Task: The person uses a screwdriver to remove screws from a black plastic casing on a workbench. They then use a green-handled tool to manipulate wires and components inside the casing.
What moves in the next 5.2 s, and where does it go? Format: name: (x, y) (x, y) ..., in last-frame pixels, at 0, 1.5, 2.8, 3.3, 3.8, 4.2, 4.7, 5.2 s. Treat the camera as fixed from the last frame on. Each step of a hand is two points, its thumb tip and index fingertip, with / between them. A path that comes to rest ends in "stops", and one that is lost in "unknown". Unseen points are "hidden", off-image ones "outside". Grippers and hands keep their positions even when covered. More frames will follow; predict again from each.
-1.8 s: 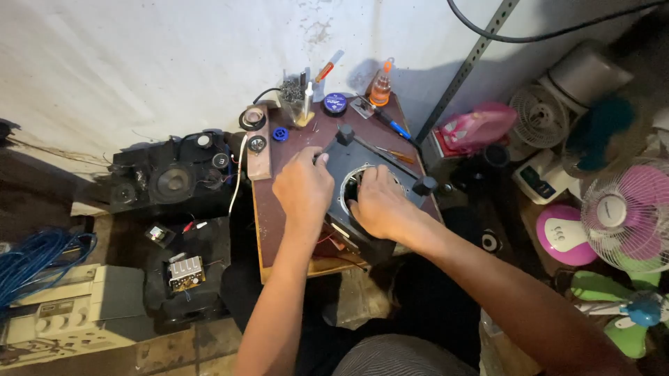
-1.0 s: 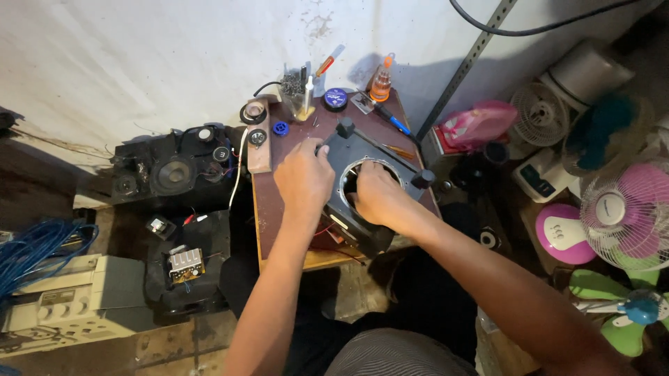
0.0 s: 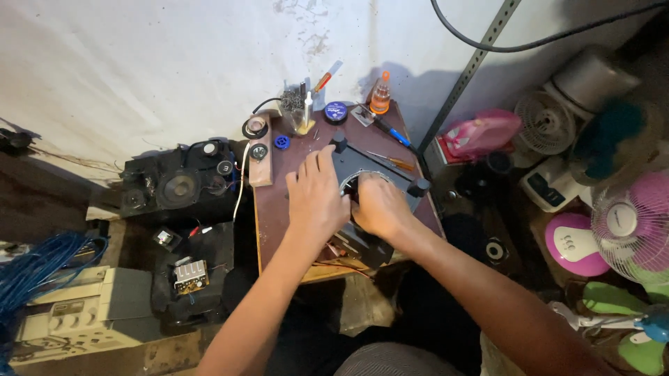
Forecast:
left hand: (343, 202)/(330, 149) (368, 172)/(364, 170) (352, 202)/(363, 185) (354, 194)/(364, 183) (362, 180)/(359, 187) (350, 199)/(357, 195) (352, 206)/(357, 199) (353, 221)/(365, 192)
right hand: (352, 204)/(364, 191) (353, 210)/(367, 175) (361, 207)/(384, 178) (364, 206)/(380, 181) (361, 212)/(378, 189) (359, 210)/(379, 191) (360, 217)/(378, 191) (417, 145)/(421, 142)

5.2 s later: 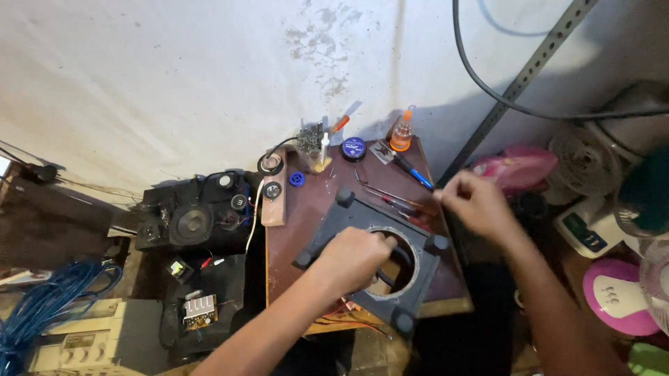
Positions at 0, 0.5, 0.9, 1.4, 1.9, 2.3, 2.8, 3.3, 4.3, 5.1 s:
red-handled screwdriver: (412, 218) (424, 210) (384, 189) (362, 194) (358, 195) (353, 203) (350, 209) hidden hidden hidden
left hand: (368, 280)/(382, 250) (369, 280)/(382, 252) (370, 279)/(381, 251) (374, 279)/(368, 263) (371, 278)/(367, 266) (374, 272)/(372, 260) (369, 279)/(376, 256) (370, 271)/(377, 252) (369, 272)/(373, 254) (369, 260)/(369, 257)
right hand: (441, 198)/(445, 196) (427, 222)/(430, 214) (386, 189)/(377, 180) (353, 203)/(353, 192) (348, 205)/(352, 194) (341, 213)/(362, 204) (344, 218)/(354, 210) (348, 224)/(351, 218) (344, 225)/(345, 214) (344, 220)/(336, 216)

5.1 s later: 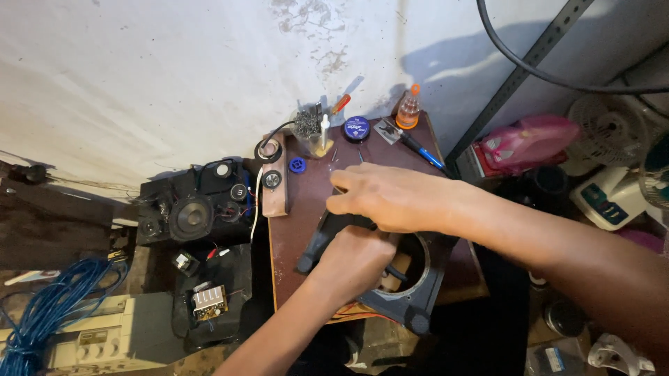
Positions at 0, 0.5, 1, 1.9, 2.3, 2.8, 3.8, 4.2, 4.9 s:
black plastic speaker casing: (377, 255) (379, 256) (379, 258) (377, 256) (379, 256) (379, 255) (367, 262) (361, 272) (360, 271)
red-handled screwdriver: hidden hidden hidden hidden hidden hidden (424, 229) (410, 240) (403, 231)
left hand: (377, 253)/(378, 251) (376, 256)/(383, 253) (379, 253)/(384, 246) (378, 263)/(386, 240) (373, 262)/(383, 245) (377, 262)/(384, 250) (354, 272)/(380, 259) (372, 281)/(375, 282) (369, 277)/(370, 281)
right hand: (349, 215)/(340, 212) (344, 214)/(346, 201) (345, 216)/(355, 195) (343, 227)/(343, 213) (345, 225)/(344, 212) (347, 221)/(350, 205) (419, 231)/(431, 224) (405, 248)/(412, 236) (409, 233)/(412, 229)

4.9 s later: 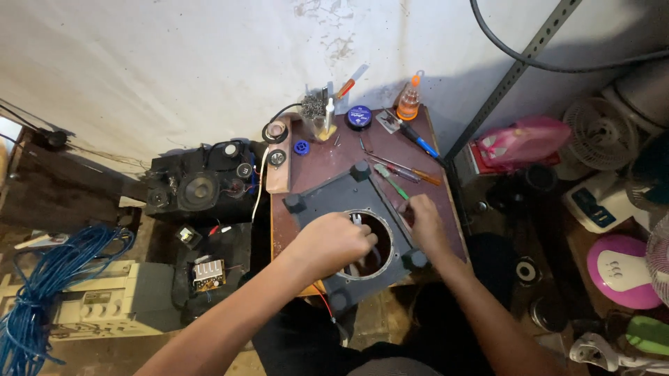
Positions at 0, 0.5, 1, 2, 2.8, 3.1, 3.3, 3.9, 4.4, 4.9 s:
left hand: (361, 242)/(362, 246) (355, 260)/(365, 252) (364, 240)/(371, 240) (311, 266)/(315, 253) (311, 255)/(328, 254) (298, 283)/(303, 287) (349, 264)/(344, 258) (347, 254)/(341, 254) (349, 251)/(342, 253) (350, 249)/(344, 251)
right hand: (403, 215)/(405, 211) (393, 212)/(405, 207) (385, 223)/(390, 218) (371, 238)/(386, 245) (368, 237)/(388, 246) (372, 233)/(385, 240) (371, 240)/(385, 243) (370, 236)/(384, 236) (369, 228)/(385, 231) (370, 234)/(384, 238)

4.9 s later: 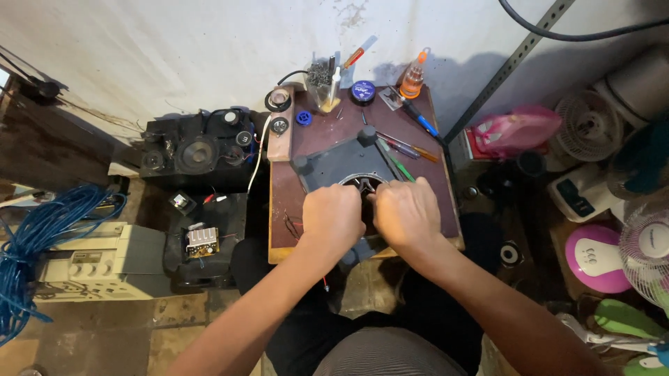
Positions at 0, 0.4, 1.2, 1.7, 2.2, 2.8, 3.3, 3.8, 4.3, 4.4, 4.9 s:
left hand: (351, 212)/(345, 214) (351, 216)/(346, 216) (358, 219)/(349, 216) (349, 216)/(348, 212) (353, 208)/(349, 208) (358, 208)/(355, 212) (376, 204)/(360, 217) (376, 206)/(358, 213) (377, 203)/(360, 209) (377, 206)/(356, 195) (366, 204)/(355, 208)
right hand: (371, 200)/(384, 205) (374, 198)/(387, 205) (377, 199)/(390, 207) (380, 201)/(387, 202) (379, 199)/(389, 203) (379, 198)/(385, 198) (375, 195)/(381, 198) (374, 189)/(381, 193) (371, 193)/(379, 193) (374, 194)/(383, 191) (369, 194)/(382, 198)

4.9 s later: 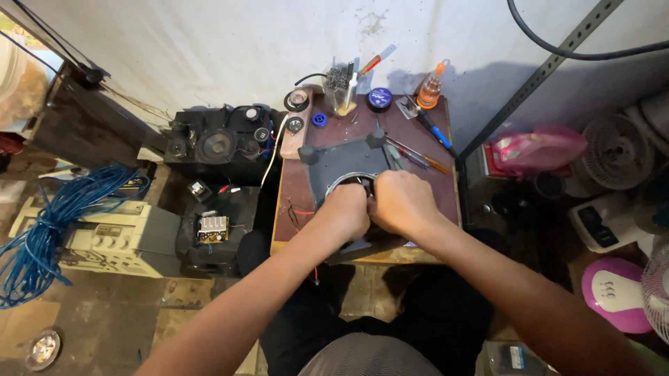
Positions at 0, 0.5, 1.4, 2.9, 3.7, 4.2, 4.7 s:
red-handled screwdriver: hidden hidden hidden hidden (399, 180) (390, 119) (376, 130)
left hand: (368, 206)/(357, 209) (368, 203)/(358, 206) (360, 201)/(356, 205) (386, 185)/(385, 195) (393, 189)/(385, 203) (385, 185)/(382, 199) (387, 191)/(381, 198)
right hand: (369, 195)/(383, 201) (372, 195)/(384, 199) (369, 195)/(384, 200) (387, 190)/(386, 187) (403, 186)/(409, 183) (386, 123)/(389, 101) (371, 133)/(369, 120)

